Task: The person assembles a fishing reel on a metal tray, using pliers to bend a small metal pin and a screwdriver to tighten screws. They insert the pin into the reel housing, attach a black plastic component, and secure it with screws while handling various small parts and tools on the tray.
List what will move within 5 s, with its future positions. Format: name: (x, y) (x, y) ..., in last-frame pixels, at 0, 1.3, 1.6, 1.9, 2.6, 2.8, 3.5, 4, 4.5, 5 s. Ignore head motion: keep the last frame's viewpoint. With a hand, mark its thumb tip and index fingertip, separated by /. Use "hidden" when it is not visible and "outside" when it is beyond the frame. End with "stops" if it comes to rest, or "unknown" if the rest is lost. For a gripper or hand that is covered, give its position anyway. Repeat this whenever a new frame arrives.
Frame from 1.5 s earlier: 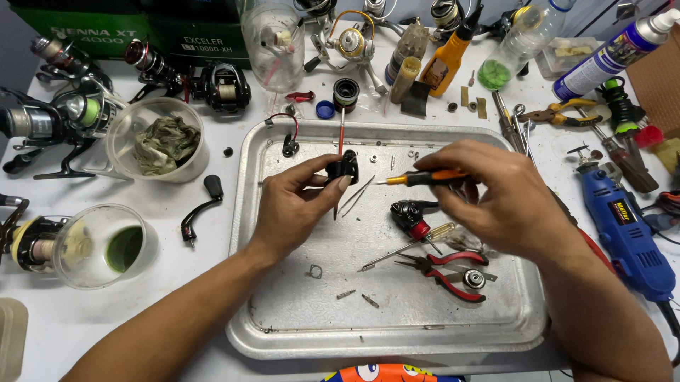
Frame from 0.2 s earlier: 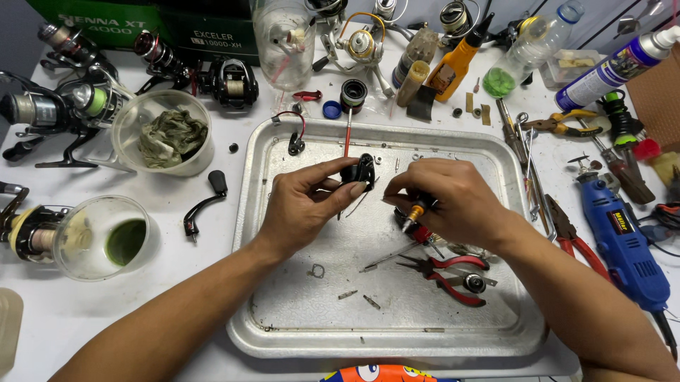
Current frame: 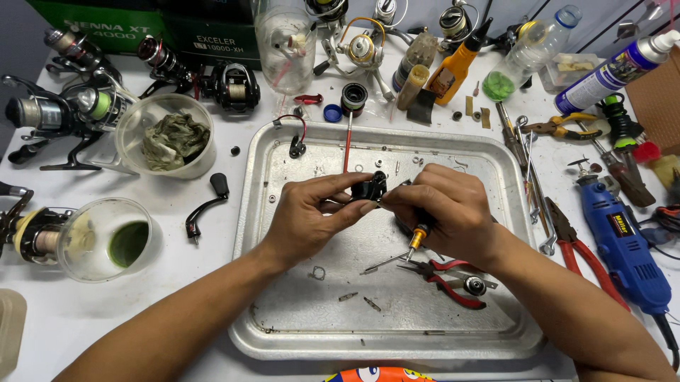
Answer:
black plastic reel part: (370, 188) (372, 192) (371, 192) (370, 191) (352, 168) (353, 169) (359, 177) (364, 183) (369, 197) (371, 195)
orange and black screwdriver: (421, 230) (432, 229) (433, 228) (436, 225) (390, 251) (388, 252) (387, 261) (410, 236) (428, 216) (422, 220)
left hand: (373, 207)/(371, 173) (370, 212)/(371, 184) (371, 212)/(370, 184) (371, 210)/(370, 183) (353, 179)/(349, 157) (354, 180)/(349, 159) (359, 190)/(356, 168) (366, 198)/(363, 171) (374, 213)/(373, 182) (375, 212)/(375, 181)
right hand: (389, 198)/(385, 201) (391, 212)/(382, 204) (390, 214)/(383, 201) (393, 213)/(385, 199) (393, 249)/(371, 238) (397, 250)/(372, 244) (389, 256)/(373, 252) (383, 236)/(383, 235) (391, 207)/(388, 202) (390, 202)/(389, 200)

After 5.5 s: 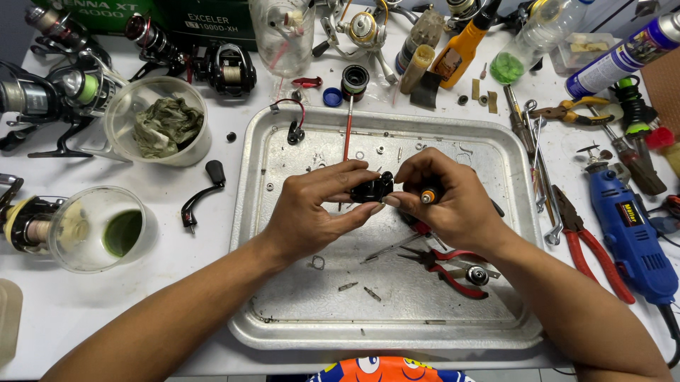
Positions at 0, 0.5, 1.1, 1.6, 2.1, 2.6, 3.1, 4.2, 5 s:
black plastic reel part: (373, 189) (375, 194) (379, 197) (384, 204) (386, 210) (387, 210) (386, 204) stops
orange and black screwdriver: (430, 193) (432, 186) (431, 185) (430, 188) (427, 189) (429, 193) (427, 183) (424, 185) (428, 176)
left hand: (377, 206)/(377, 173) (379, 209)/(379, 174) (381, 212)/(385, 178) (382, 221)/(389, 190) (385, 226)/(393, 195) (389, 227)/(395, 195) (386, 221)/(392, 189) stops
right hand: (392, 195)/(398, 179) (392, 200)/(398, 181) (391, 206)/(401, 187) (394, 213)/(398, 186) (394, 220)/(395, 195) (392, 222)/(395, 196) (392, 212)/(396, 193) (390, 213)/(394, 191) (398, 203)/(391, 183)

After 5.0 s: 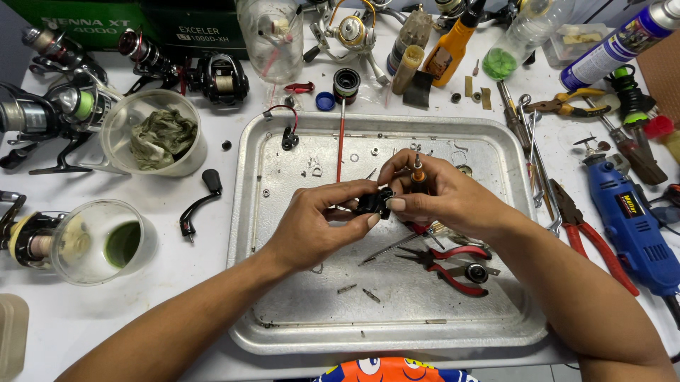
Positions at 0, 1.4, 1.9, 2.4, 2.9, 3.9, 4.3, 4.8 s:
black plastic reel part: (375, 203) (358, 183) stops
orange and black screwdriver: (419, 176) (413, 200) (416, 207) (417, 208) (418, 206) (411, 204) (408, 206) (412, 212)
left hand: (376, 221)/(380, 188) (364, 203)/(365, 169) stops
right hand: (390, 205)/(383, 185) (418, 205)/(407, 187) (408, 217)/(411, 193) (412, 220)/(419, 204) (410, 217)/(410, 191) (392, 220)/(409, 195) (393, 216)/(402, 196) (389, 232)/(399, 199)

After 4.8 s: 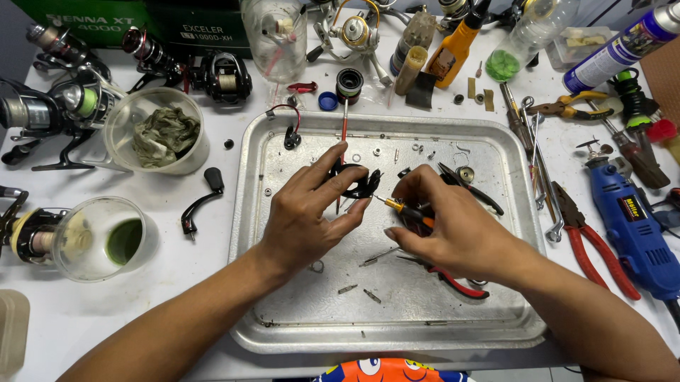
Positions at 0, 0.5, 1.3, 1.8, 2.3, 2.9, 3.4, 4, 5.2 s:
black plastic reel part: (360, 184) (360, 185) (358, 185) (344, 207) (343, 214) (342, 214) (341, 214) (343, 215) (344, 223)
orange and black screwdriver: (412, 213) (412, 214) (420, 211) (410, 219) (403, 228) (403, 227) (394, 225) (395, 226) (392, 238)
left hand: (366, 201)/(362, 170) (367, 202)/(363, 171) (365, 199)/(361, 179) (355, 200)/(359, 207) (357, 208)/(356, 222) (356, 211)/(354, 225) (359, 214)/(352, 228) (364, 211)/(356, 223) (365, 220)/(355, 231)
right hand: (389, 234)/(400, 200) (392, 216)/(383, 198) (406, 221)/(395, 198) (408, 229)/(394, 208) (400, 239)/(387, 217) (403, 236)/(389, 217) (393, 233)/(387, 215) (389, 227)/(383, 222) (383, 230)/(383, 242)

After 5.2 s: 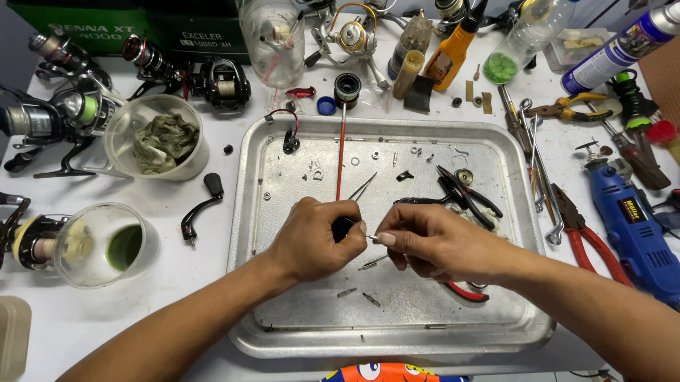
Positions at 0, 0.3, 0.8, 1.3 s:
right hand: (382, 235)/(382, 247) (386, 233)/(384, 228) (382, 253)/(385, 254) (385, 240)/(382, 233)

